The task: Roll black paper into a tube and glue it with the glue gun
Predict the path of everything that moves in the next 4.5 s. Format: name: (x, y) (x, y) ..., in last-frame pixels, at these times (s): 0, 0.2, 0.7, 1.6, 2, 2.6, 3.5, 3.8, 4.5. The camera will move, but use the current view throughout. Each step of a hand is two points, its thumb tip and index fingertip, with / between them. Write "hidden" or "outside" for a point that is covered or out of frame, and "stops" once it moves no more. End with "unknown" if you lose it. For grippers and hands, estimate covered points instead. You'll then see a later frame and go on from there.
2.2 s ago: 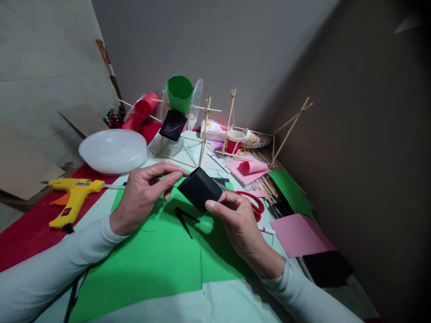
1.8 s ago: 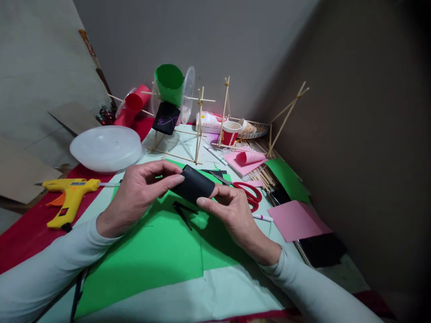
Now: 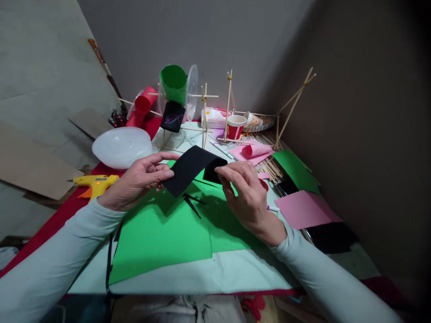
black paper strip: (194, 166) (191, 182) (202, 201) (203, 199) (202, 199) (200, 203) (201, 199) (199, 197) (204, 196)
left hand: (179, 172)/(181, 157) (171, 185)/(176, 174) (183, 212)/(192, 210) (200, 215)/(202, 210) (196, 212)/(199, 215) (194, 215)/(195, 220) (203, 217)/(205, 218) (196, 213)/(205, 220) (199, 211)/(205, 213)
right hand: (228, 176)/(213, 170) (230, 201)/(211, 198) (221, 223)/(211, 221) (222, 207)/(217, 207) (218, 212)/(213, 214) (215, 211)/(214, 221) (212, 215)/(211, 218) (212, 216)/(210, 220) (211, 212)/(212, 218)

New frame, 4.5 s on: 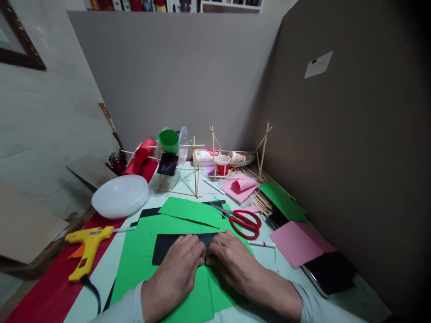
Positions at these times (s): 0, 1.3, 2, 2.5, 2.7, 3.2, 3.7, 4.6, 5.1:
black paper strip: (201, 240) (213, 243) (213, 244) (216, 243) (216, 244) (217, 245) (211, 239) (194, 247) (188, 247)
left hand: (197, 258)/(204, 260) (215, 257)/(209, 261) (215, 255)/(210, 263) (214, 254)/(209, 262) (214, 255)/(210, 263) (214, 255)/(211, 262) (210, 256)/(208, 264) (189, 259)/(188, 264) (183, 263)/(183, 262)
right hand: (210, 258)/(211, 265) (227, 257)/(223, 265) (237, 258)/(233, 264) (233, 253)/(234, 263) (234, 253)/(233, 263) (241, 259)/(232, 266) (223, 259)/(217, 263) (204, 260)/(203, 265) (199, 256)/(197, 264)

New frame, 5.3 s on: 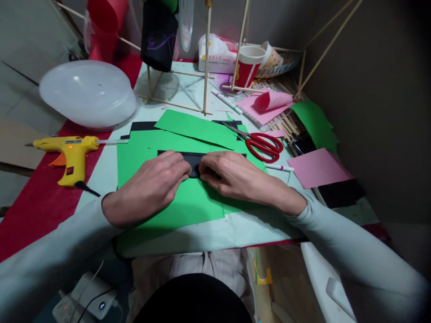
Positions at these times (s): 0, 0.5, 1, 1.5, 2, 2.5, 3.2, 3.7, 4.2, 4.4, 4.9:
black paper strip: (195, 164) (186, 164) (179, 165) (173, 164) (166, 163) (165, 165) (180, 164) (185, 165) (187, 135) (171, 143) (193, 188)
left hand: (188, 175)/(188, 178) (182, 175)/(181, 177) (169, 173)/(173, 176) (162, 169)/(165, 173) (158, 167)/(159, 173) (161, 167)/(156, 169) (163, 167)/(159, 173) (164, 170)/(162, 173) (137, 116)/(129, 100) (141, 89)/(148, 92) (212, 149)/(215, 138)
right hand: (204, 176)/(203, 179) (199, 174)/(199, 179) (193, 174)/(192, 178) (187, 175)/(185, 178) (177, 172)/(177, 174) (183, 177)/(176, 176) (203, 174)/(201, 177) (219, 170)/(217, 177) (225, 147)/(225, 154) (208, 144)/(210, 149) (235, 108)/(223, 108)

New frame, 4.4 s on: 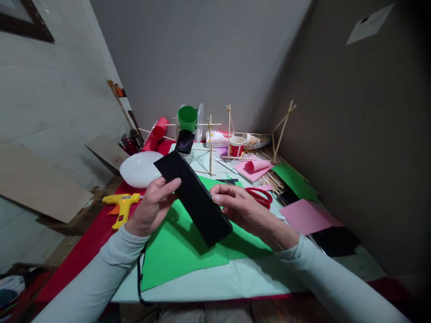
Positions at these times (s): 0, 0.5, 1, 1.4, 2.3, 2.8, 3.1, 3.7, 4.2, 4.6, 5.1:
black paper strip: (194, 198) (204, 225) (191, 212) (190, 214) (198, 223) (198, 192) (200, 197) (205, 205) (205, 209) (204, 206) (205, 199)
left hand: (185, 178)/(184, 175) (214, 201)/(216, 195) (196, 186)/(195, 180) (197, 187)/(194, 182) (202, 194)/(201, 181) (204, 194)/(200, 183) (207, 200)/(203, 192) (208, 202)/(205, 183) (204, 201)/(204, 186) (204, 197)/(197, 181) (211, 204)/(206, 191)
right hand: (211, 199)/(213, 201) (224, 180)/(219, 179) (214, 220)/(201, 218) (210, 229)/(199, 226) (214, 224)/(202, 220) (211, 205)/(208, 208) (209, 202)/(209, 208) (210, 200)/(212, 216) (209, 203)/(221, 220) (210, 202)/(214, 217) (214, 199)/(213, 204)

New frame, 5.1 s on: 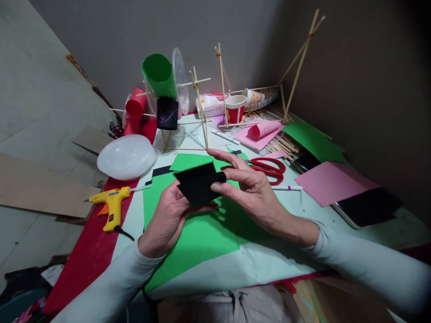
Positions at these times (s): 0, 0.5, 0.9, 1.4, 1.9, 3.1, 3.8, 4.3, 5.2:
black paper strip: (199, 186) (193, 189) (189, 193) (195, 211) (194, 206) (204, 180) (201, 171) (203, 173) (210, 181)
left hand: (207, 191)/(201, 175) (205, 184)/(193, 192) (202, 182)/(198, 168) (198, 196)/(204, 178) (198, 196)/(206, 172) (183, 180)/(181, 175) (201, 188)/(194, 204) (198, 183)/(191, 180) (200, 190)/(198, 197)
right hand: (209, 186)/(210, 191) (208, 208)/(207, 213) (206, 204)/(215, 216) (206, 216)/(210, 224) (212, 208)/(210, 211) (217, 176)/(223, 177) (217, 176)/(218, 179) (215, 178)/(216, 160) (220, 175)/(224, 180)

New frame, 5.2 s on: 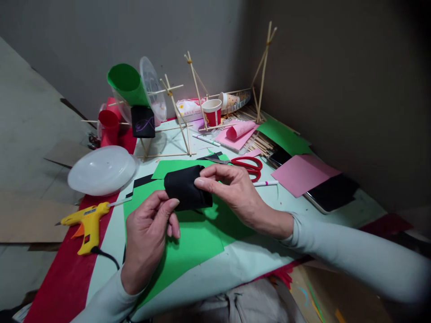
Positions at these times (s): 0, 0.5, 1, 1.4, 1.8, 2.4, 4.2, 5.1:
black paper strip: (186, 188) (185, 183) (183, 181) (182, 180) (174, 180) (177, 187) (187, 224) (186, 221)
left hand: (178, 197)/(176, 205) (171, 198)/(176, 197) (170, 198)/(174, 196) (169, 200)/(171, 197) (164, 193)/(165, 194) (170, 197)/(171, 201) unknown
right hand: (192, 181)/(199, 185) (197, 173)/(207, 182) (200, 175)/(200, 173) (188, 200)/(190, 169) (192, 189)/(190, 175) (186, 202)/(189, 190) (192, 198)/(187, 205) (197, 193)/(184, 196)

